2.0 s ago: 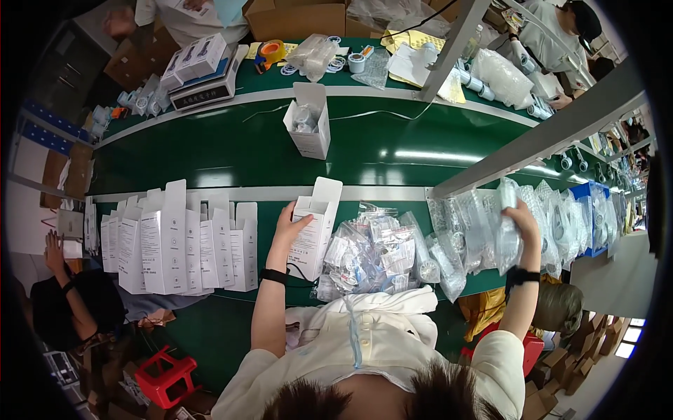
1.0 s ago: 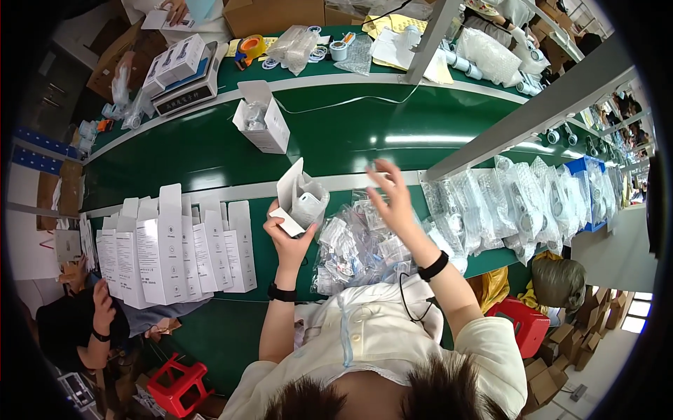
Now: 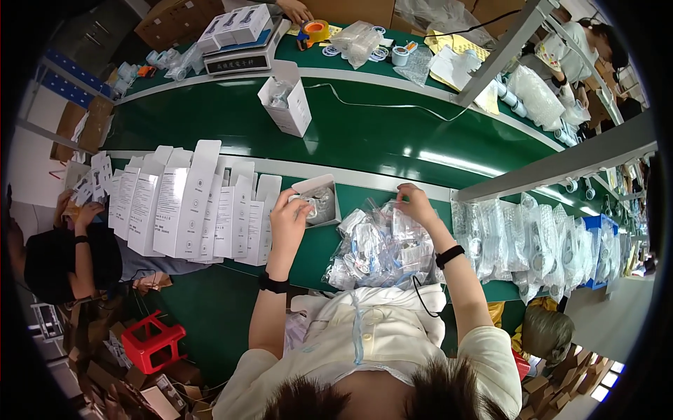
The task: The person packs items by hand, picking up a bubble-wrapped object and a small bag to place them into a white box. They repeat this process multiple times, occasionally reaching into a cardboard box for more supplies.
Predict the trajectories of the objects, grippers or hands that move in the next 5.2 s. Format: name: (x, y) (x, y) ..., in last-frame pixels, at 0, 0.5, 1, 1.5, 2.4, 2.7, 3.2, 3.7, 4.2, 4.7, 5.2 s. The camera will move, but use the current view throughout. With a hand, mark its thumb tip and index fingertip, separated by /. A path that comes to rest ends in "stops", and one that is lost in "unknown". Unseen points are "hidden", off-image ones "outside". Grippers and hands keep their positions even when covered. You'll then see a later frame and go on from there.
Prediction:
white product box: (317, 202) (317, 202) (315, 195) (310, 202) (384, 99) (273, 95) stops
white product box: (263, 223) (263, 223) (263, 223) (263, 223) (334, 225) (327, 227) (337, 192) (366, 190) (365, 199) (327, 186) (322, 186)
bubble-wrapped handheld fan: (320, 203) (322, 202) (318, 202) (314, 202) (373, 98) (363, 100) stops
bubble-wrapped handheld fan: hidden hidden hidden hidden hidden (506, 230) (490, 238) (488, 220) (396, 173) (326, 188) (324, 182)
small clear accessory bag: (405, 213) (404, 202) (313, 212) (312, 210) hidden hidden hidden hidden hidden hidden hidden
small clear accessory bag: hidden hidden hidden hidden hidden hidden hidden hidden hidden (393, 203) (331, 182)
left hand: (312, 210)/(307, 204) (312, 201)/(306, 198) (308, 202)/(304, 198) (304, 204)/(301, 200) (333, 241)/(326, 214) (313, 230)/(300, 207) (338, 220)/(307, 197) (359, 220)/(339, 190) (367, 216)/(334, 194) (326, 211)/(308, 190) (312, 201)/(307, 199)
right hand: (398, 204)/(401, 198) (397, 202)/(396, 188) (319, 223)/(310, 219) (317, 236)/(318, 221) (368, 126)/(404, 89) (422, 181)/(426, 175) (486, 220)/(495, 210) (505, 216)/(527, 199) (376, 189)/(395, 163) (396, 206)/(393, 194) (337, 211)/(326, 208)

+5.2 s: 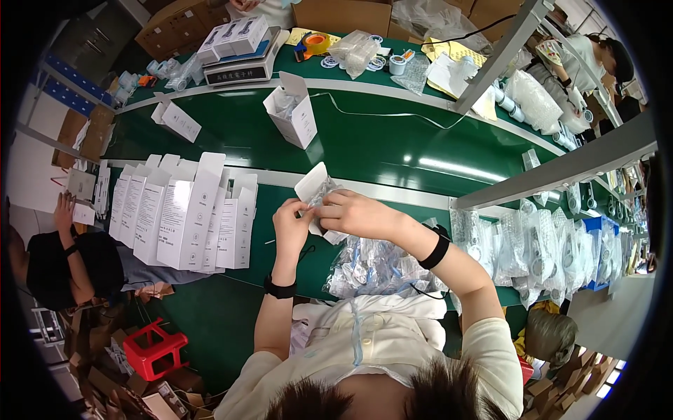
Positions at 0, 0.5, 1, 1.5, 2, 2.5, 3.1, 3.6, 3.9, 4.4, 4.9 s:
white product box: (321, 199) (313, 201) (322, 199) (396, 129) (209, 113) stops
white product box: hidden (238, 223) (238, 223) (257, 224) (391, 250) (380, 215) (394, 221) (390, 190) (378, 172) stops
bubble-wrapped handheld fan: (323, 195) (312, 199) (321, 189) (406, 116) (404, 125) stops
bubble-wrapped handheld fan: hidden hidden hidden (466, 241) (466, 241) (462, 241) (493, 239) (398, 192) (381, 175) (380, 174) (379, 170)
small clear accessory bag: (328, 199) (313, 208) (334, 199) (405, 126) (396, 136) stops
small clear accessory bag: hidden hidden hidden hidden hidden hidden hidden hidden (412, 231) (424, 188) (374, 180)
left hand: (313, 213)/(307, 210) (304, 209)/(298, 207) (277, 210)/(252, 189) (266, 231)/(258, 206) (382, 244)/(361, 200) (377, 235)/(362, 194) (381, 242)/(375, 206) (391, 217)/(367, 198) (376, 192)/(360, 167) (363, 176)/(359, 174) (359, 176)/(358, 172)
right hand: (337, 222)/(326, 220) (326, 237)/(315, 222) (329, 226)/(332, 169) (384, 143)/(423, 114) (405, 239)/(394, 220) (444, 279)/(463, 258) (486, 251)/(506, 223) (414, 217)/(423, 201) (424, 240)/(421, 230) (419, 183)/(427, 158) (373, 197)/(376, 179)

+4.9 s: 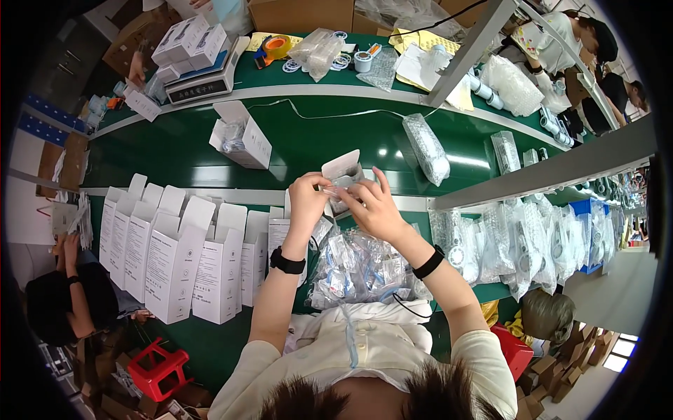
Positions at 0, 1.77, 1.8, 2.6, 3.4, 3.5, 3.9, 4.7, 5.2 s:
white product box: (345, 184) (230, 121) stops
white product box: (279, 231) (305, 223) (300, 222) (291, 213) (304, 215) (315, 195) (355, 110) (215, 143) (215, 143)
white product box: hidden hidden hidden hidden (247, 264) (247, 264) (268, 232) (314, 239) (331, 230)
bubble-wrapped handheld fan: (345, 185) (232, 118) (232, 118) (232, 118) (232, 118) (232, 118) (232, 118) hidden hidden
bubble-wrapped handheld fan: (426, 148) (320, 180) (301, 189) (289, 214) (304, 211) (314, 191) (355, 105) (192, 119) (192, 119)
bubble-wrapped handheld fan: (506, 153) (506, 153) (506, 153) (506, 153) (506, 153) (506, 153) (506, 153) (413, 149) (372, 196)
small clear accessory bag: hidden hidden hidden (315, 231) (317, 227) (325, 209) (353, 130) (314, 129) (314, 129)
left hand: (328, 189)/(327, 185) (326, 226)/(294, 213) (326, 225)/(293, 215) (289, 222)/(284, 221) (305, 220)/(296, 210) (290, 220)/(279, 207) (277, 251)/(275, 237) (325, 236)/(314, 207) (344, 240)/(321, 207)
right hand: (343, 211)/(344, 193) (319, 195)/(334, 172) (309, 207)/(310, 181) (347, 217)/(350, 210) (329, 223)/(339, 179) (329, 224)/(336, 174) (353, 147)/(380, 107) (417, 146)/(438, 129) (382, 180)/(397, 172)

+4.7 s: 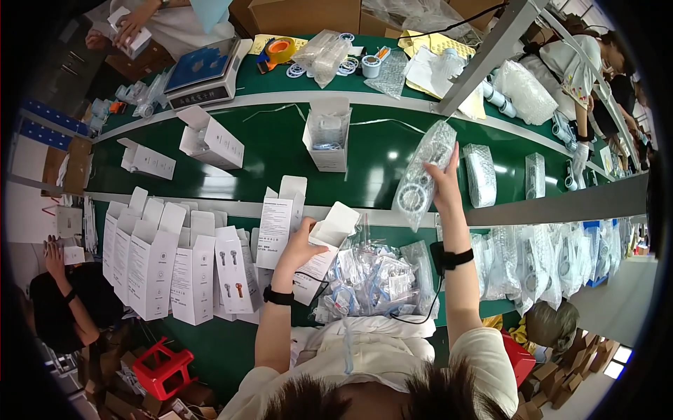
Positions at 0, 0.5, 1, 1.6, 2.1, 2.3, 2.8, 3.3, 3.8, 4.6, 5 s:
white product box: (319, 257) (335, 258) (322, 261) (300, 262) (293, 271) (284, 265) (278, 273) (294, 262) (299, 126) (265, 142) (265, 142)
white product box: (279, 224) (279, 224) (279, 224) (279, 224) (279, 224) (279, 224) (279, 224) (279, 224) (278, 206) (315, 226) (323, 222)
bubble-wrapped handheld fan: (425, 173) (378, 260) (333, 265) (297, 265) (284, 263) (277, 260) (276, 276) (291, 267) (289, 122) (253, 138) (253, 138)
bubble-wrapped handheld fan: (480, 175) (480, 175) (480, 175) (480, 175) (480, 175) (480, 175) (480, 175) (480, 175) (480, 175) (389, 192) (338, 269)
small clear accessory bag: hidden hidden hidden (380, 218) (305, 247) (305, 249) (297, 268) (319, 257) (322, 134) hidden hidden
left hand: (331, 252)/(319, 221) (349, 258)/(326, 225) (336, 256)/(305, 244) (311, 255)/(303, 243) (299, 245)/(294, 233) (294, 248)/(293, 239) (287, 268)/(274, 248) (298, 260)/(283, 230) (310, 212)/(302, 201) (327, 235)/(304, 207) (344, 244)/(312, 232)
right hand: (428, 161)/(451, 142) (390, 202)/(406, 190) (356, 229)/(359, 208) (387, 209)/(388, 199) (320, 264)/(313, 258) (313, 272)/(306, 264) (311, 288)/(294, 273) (321, 263)/(330, 206) (324, 147)/(346, 106) (410, 161)/(407, 150) (345, 211)/(368, 188)

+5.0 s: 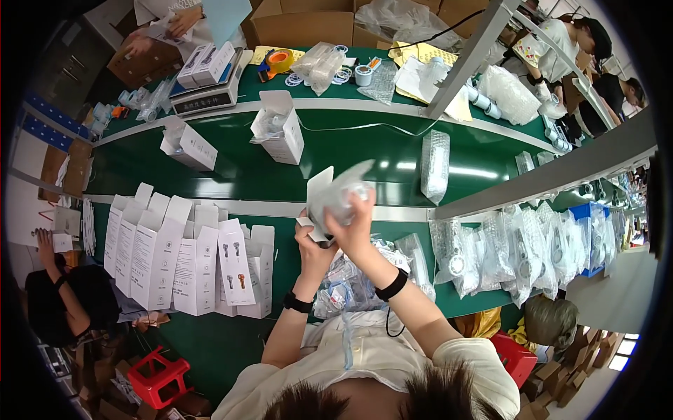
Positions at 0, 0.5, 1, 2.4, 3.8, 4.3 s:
white product box: (321, 210) (303, 229) (303, 230) (333, 172) (214, 150) (214, 150)
white product box: (236, 264) (236, 264) (236, 264) (258, 250) (320, 219) (318, 234)
bubble-wrapped handheld fan: (343, 195) (307, 225) (302, 232) (333, 171) (305, 163) (305, 163)
bubble-wrapped handheld fan: (434, 166) (427, 158) (427, 236) (427, 236) (357, 197) (328, 204)
left hand: (340, 238)/(309, 226) (315, 252)/(288, 237) (301, 245)/(295, 237) (273, 280)/(246, 254) (345, 240)/(312, 221) (345, 241)/(314, 234)
right hand: (340, 201)/(360, 178) (411, 176)/(419, 151) (355, 234)/(344, 220) (336, 191)/(353, 155) (375, 196)/(405, 186) (319, 226)/(322, 201)

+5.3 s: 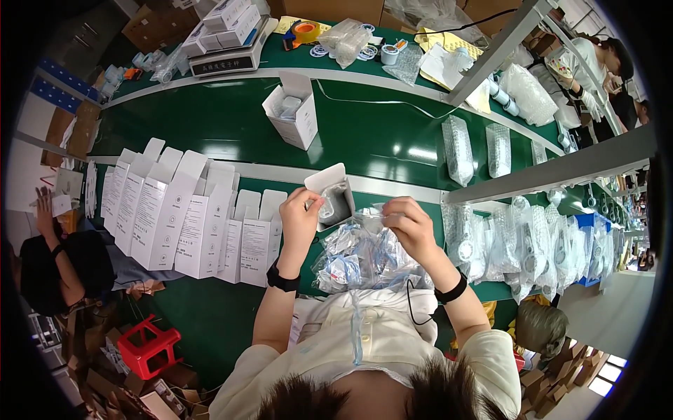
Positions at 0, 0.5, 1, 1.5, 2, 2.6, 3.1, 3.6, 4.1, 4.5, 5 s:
white product box: (331, 199) (327, 196) (329, 193) (356, 136) (359, 94) stops
white product box: (260, 243) (260, 243) (260, 243) (291, 225) (318, 223) (322, 225) (350, 204) (318, 188) (304, 191) (307, 195) (316, 215)
bubble-wrapped handheld fan: (332, 203) (328, 205) (329, 202) (355, 135) (358, 89) stops
bubble-wrapped handheld fan: (457, 150) (457, 150) (457, 150) (457, 150) (410, 129) (399, 139) (394, 164) (364, 161) (319, 189) (312, 196) (320, 217)
small clear accessory bag: (372, 219) (332, 204) (331, 206) (357, 150) (355, 101) (355, 101) hidden hidden hidden hidden hidden
small clear accessory bag: hidden hidden hidden hidden hidden hidden hidden hidden hidden (362, 210) (361, 228)
left hand: (320, 201)/(316, 200) (319, 200)/(315, 198) (323, 200)/(320, 194) (302, 247)/(286, 215) (308, 310)/(300, 264) (321, 208)/(313, 187) (353, 221)/(341, 188) (342, 216)/(313, 202) (328, 217)/(293, 199) (323, 219)/(287, 194) (325, 239)/(312, 224)
right hand: (380, 232)/(383, 226) (358, 221)/(352, 216) (369, 226)/(366, 215) (344, 168)/(382, 117) (406, 123)/(416, 105) (394, 135)/(417, 114) (409, 160)/(423, 155) (356, 185)/(372, 151) (342, 218)/(323, 200) (375, 204)/(373, 184) (372, 228)/(366, 215)

